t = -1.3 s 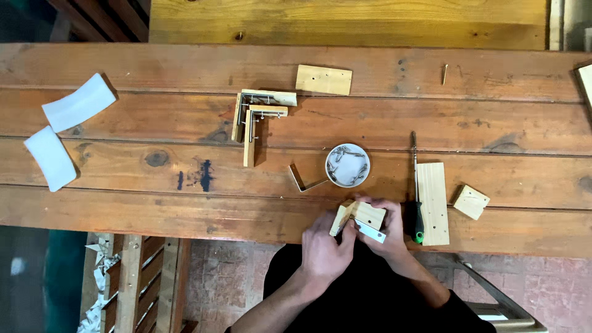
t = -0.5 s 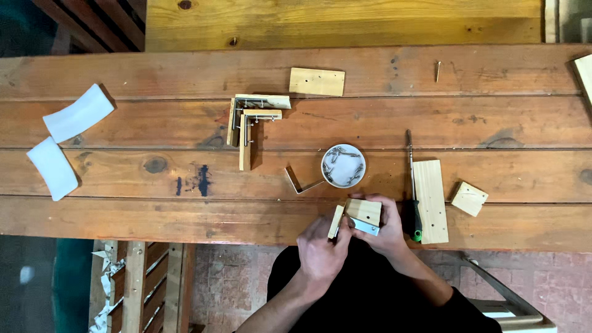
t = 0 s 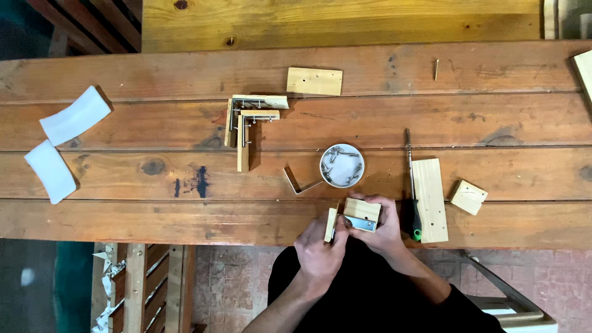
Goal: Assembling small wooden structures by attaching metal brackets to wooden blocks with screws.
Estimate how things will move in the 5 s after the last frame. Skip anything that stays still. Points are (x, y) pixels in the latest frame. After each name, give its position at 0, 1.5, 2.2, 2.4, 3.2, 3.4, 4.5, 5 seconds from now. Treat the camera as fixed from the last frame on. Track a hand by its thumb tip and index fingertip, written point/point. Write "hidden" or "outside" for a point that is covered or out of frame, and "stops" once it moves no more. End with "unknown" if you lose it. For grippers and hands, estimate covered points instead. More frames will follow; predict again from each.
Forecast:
small square wooden block with holes: (363, 210) (354, 207) (363, 213) (361, 217) (357, 219) (365, 210) (382, 137) (382, 137)
small rectangular wooden block with holes: (330, 225) (331, 224) (339, 207) (341, 206) hidden hidden (343, 208) (343, 208)
metal L-bracket: (357, 223) (351, 220) (346, 220) (340, 215) hidden hidden (337, 215) (337, 215)
left hand: (337, 217)/(336, 217) (335, 216)/(334, 214) (348, 217)/(354, 227) (348, 218)/(340, 240) (348, 217)/(349, 213) (362, 209)/(363, 205) (484, 218)/(482, 211) (455, 225)/(451, 216)
right hand: (349, 234)/(369, 203) (345, 230)/(360, 198) (351, 227)/(362, 204) (354, 226)/(359, 201) (357, 242)/(375, 209) (365, 227)/(374, 210) (457, 214)/(463, 193) (458, 216)/(462, 191)

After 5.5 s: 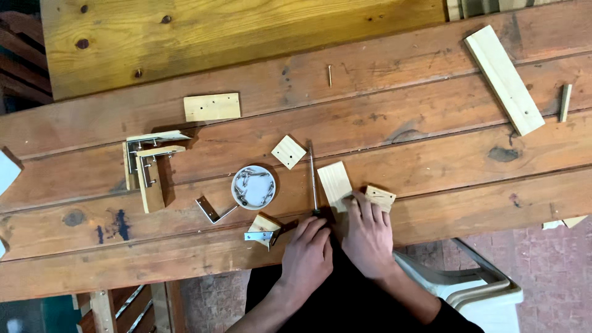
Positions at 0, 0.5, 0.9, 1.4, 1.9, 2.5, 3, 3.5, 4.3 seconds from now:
metal L-bracket: (260, 236) (260, 236) (260, 236) (260, 236) (260, 236) (260, 236) (260, 236) (268, 234) (292, 214)
long wooden plank with two holes: (341, 197) (354, 192) (307, 215) (285, 221) (274, 283) (277, 271) (277, 276) (265, 267) (287, 225)
screwdriver with black and green handle: (316, 211) (302, 221) stops
left hand: (326, 237)/(328, 230) (326, 250)/(327, 230) (297, 277)/(276, 230) (250, 265)/(245, 249) (218, 274)/(238, 242) (256, 280)/(246, 258) (259, 299)/(253, 276) (248, 285)/(240, 271) (264, 242)/(258, 229)
right hand: (348, 226)/(346, 203) (346, 212)/(370, 194) (322, 236)/(322, 211) (284, 238)/(285, 218) (276, 288)/(275, 287) (270, 300)/(262, 264) (276, 299)/(271, 277) (268, 241)/(275, 218) (301, 221)/(296, 214)

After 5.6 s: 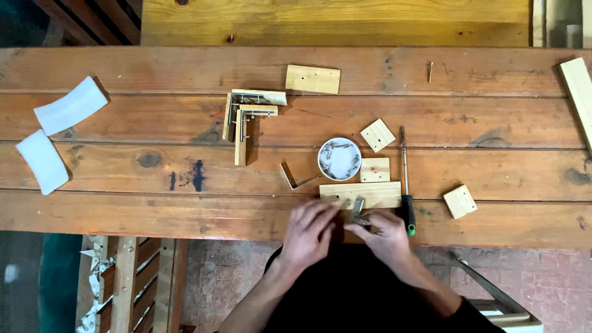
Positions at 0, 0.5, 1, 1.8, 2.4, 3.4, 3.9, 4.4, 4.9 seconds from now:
metal L-bracket: (358, 212) (342, 204) (341, 202) (340, 199) (340, 190) (335, 186) (335, 194) (334, 199) (336, 200)
left hand: (332, 219)/(336, 208) (333, 214)/(331, 205) (329, 211)/(330, 201) (335, 243)/(338, 234) (339, 233)/(344, 204) stops
right hand: (345, 229)/(357, 230) (352, 212)/(351, 205) (353, 210)/(349, 209) (351, 209)/(353, 208) (354, 187)/(353, 182) (345, 165)/(350, 167) (349, 211)/(349, 205) stops

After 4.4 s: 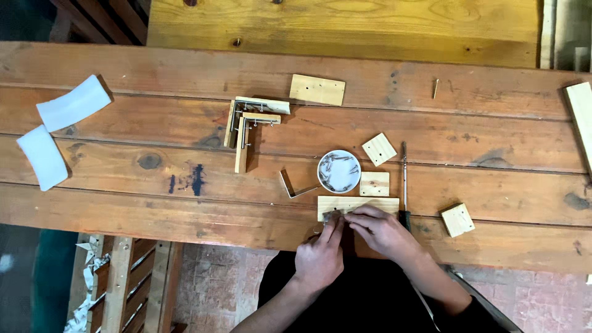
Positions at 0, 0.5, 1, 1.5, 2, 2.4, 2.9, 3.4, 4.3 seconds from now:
screwdriver with black and green handle: (405, 213) (405, 213) (405, 213) (405, 213) (404, 214) (401, 220) (413, 242) (406, 233) (391, 232)
left hand: (334, 243)/(342, 217) (335, 245)/(342, 217) (336, 242)/(344, 217) (341, 229)/(346, 215) (338, 233)/(345, 216) (340, 230)/(346, 215) (349, 223)/(345, 215) stops
right hand: (350, 226)/(344, 217) (346, 224)/(346, 221) (348, 220)/(349, 219) (351, 223)/(349, 215) (394, 233)/(402, 218) (403, 254)/(384, 240) (434, 257)/(455, 252) (405, 256)/(432, 229) (389, 256)/(416, 223)

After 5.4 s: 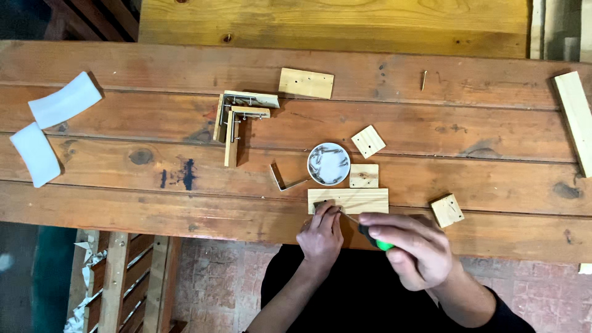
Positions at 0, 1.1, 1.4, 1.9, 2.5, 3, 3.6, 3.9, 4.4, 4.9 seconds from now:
screwdriver with black and green handle: (365, 228) (369, 232) (372, 226) (370, 236) (372, 228) (368, 230) (369, 233) (369, 232) (365, 232) (357, 241)
right hand: (397, 254)/(374, 232) (382, 262)/(379, 241) (384, 245)/(384, 234) (363, 256)/(389, 247) (390, 251)/(380, 238) (364, 257)/(381, 229) (371, 257)/(366, 240) (371, 245)/(376, 231) (365, 264)/(364, 243) (363, 278)/(351, 254)

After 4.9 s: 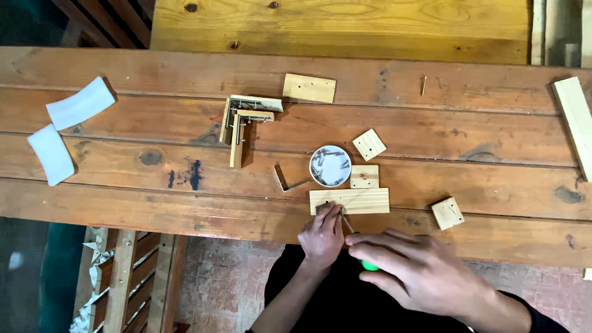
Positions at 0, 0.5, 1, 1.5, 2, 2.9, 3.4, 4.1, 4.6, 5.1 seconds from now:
screwdriver with black and green handle: (355, 237) (356, 234) (359, 231) (359, 231) (357, 227) (371, 222) (392, 230) (392, 227) (383, 223) (382, 222)
left hand: (337, 213)/(338, 206) (336, 213)/(337, 207) (338, 213)/(337, 206) (338, 212)/(338, 207) (337, 212)/(337, 206) (345, 212)/(341, 209) (332, 226)/(336, 220) (324, 217)/(322, 189) (317, 217)/(325, 200) (314, 215)/(324, 199)
right hand: (361, 273)/(350, 250) (350, 263)/(359, 233) (355, 258)/(374, 232) (347, 243)/(380, 237) (343, 235)/(385, 231) (359, 219)/(363, 215) (357, 217)/(354, 214) (356, 217)/(355, 214) (345, 216)/(343, 211) (345, 215)/(345, 211)

